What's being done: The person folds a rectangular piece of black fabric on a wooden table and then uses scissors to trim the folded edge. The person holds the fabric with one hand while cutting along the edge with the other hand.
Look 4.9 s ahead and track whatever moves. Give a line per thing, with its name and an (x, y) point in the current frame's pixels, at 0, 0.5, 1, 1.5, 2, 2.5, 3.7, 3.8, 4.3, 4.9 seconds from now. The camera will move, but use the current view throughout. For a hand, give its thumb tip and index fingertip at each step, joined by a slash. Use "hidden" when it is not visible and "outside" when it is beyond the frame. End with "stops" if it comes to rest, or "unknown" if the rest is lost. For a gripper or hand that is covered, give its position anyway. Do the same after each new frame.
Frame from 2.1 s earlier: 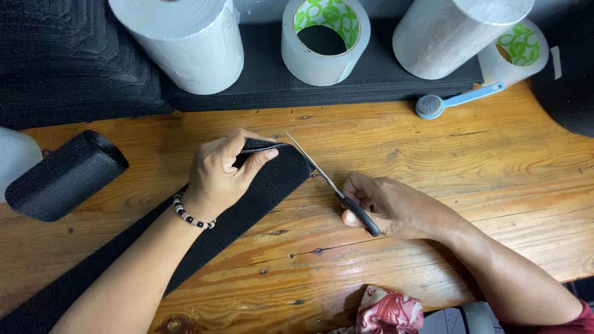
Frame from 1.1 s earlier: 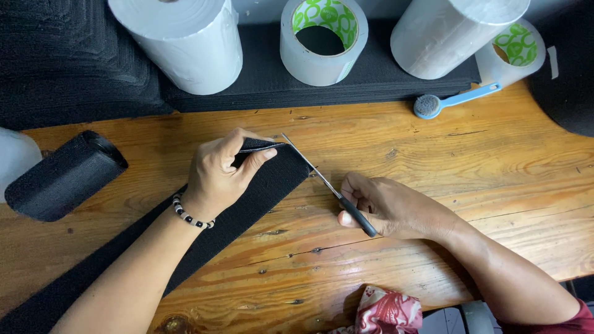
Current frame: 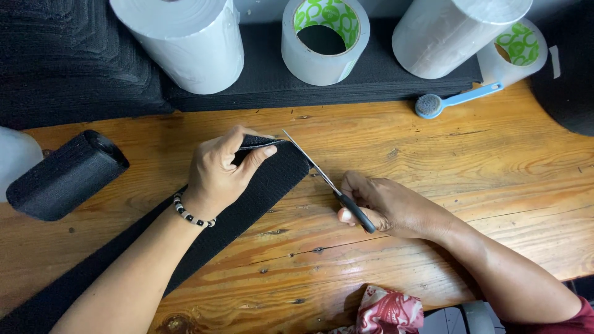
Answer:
right hand: (339, 216)/(352, 206) (339, 217)/(351, 206) (338, 219)/(352, 206) (337, 218)/(352, 207) (337, 219)/(352, 206) (335, 215)/(350, 205) (331, 218)/(347, 206) stops

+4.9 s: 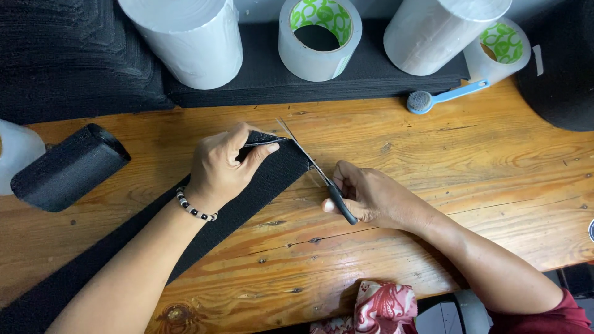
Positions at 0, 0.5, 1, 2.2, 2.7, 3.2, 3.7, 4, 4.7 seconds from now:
right hand: (323, 208)/(340, 194) (325, 208)/(343, 195) (324, 207)/(340, 192) (334, 207)/(345, 196) (324, 217)/(341, 195) (327, 219)/(343, 194) (331, 215)/(348, 191) stops

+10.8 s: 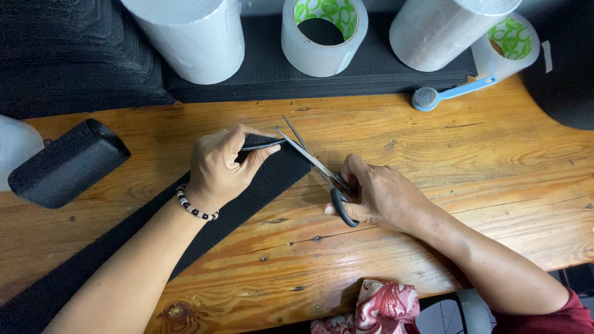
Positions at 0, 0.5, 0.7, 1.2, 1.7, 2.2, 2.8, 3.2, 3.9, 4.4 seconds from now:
black-handled scissors: (328, 173) (328, 172) (328, 172) (328, 172) (342, 152) (334, 176) (325, 181) stops
right hand: (328, 210)/(350, 183) (327, 209)/(348, 183) (328, 208)/(348, 184) (326, 208)/(346, 184) (337, 184)/(353, 173) (334, 210)/(346, 189) (327, 220)/(341, 188) (329, 216)/(343, 185) stops

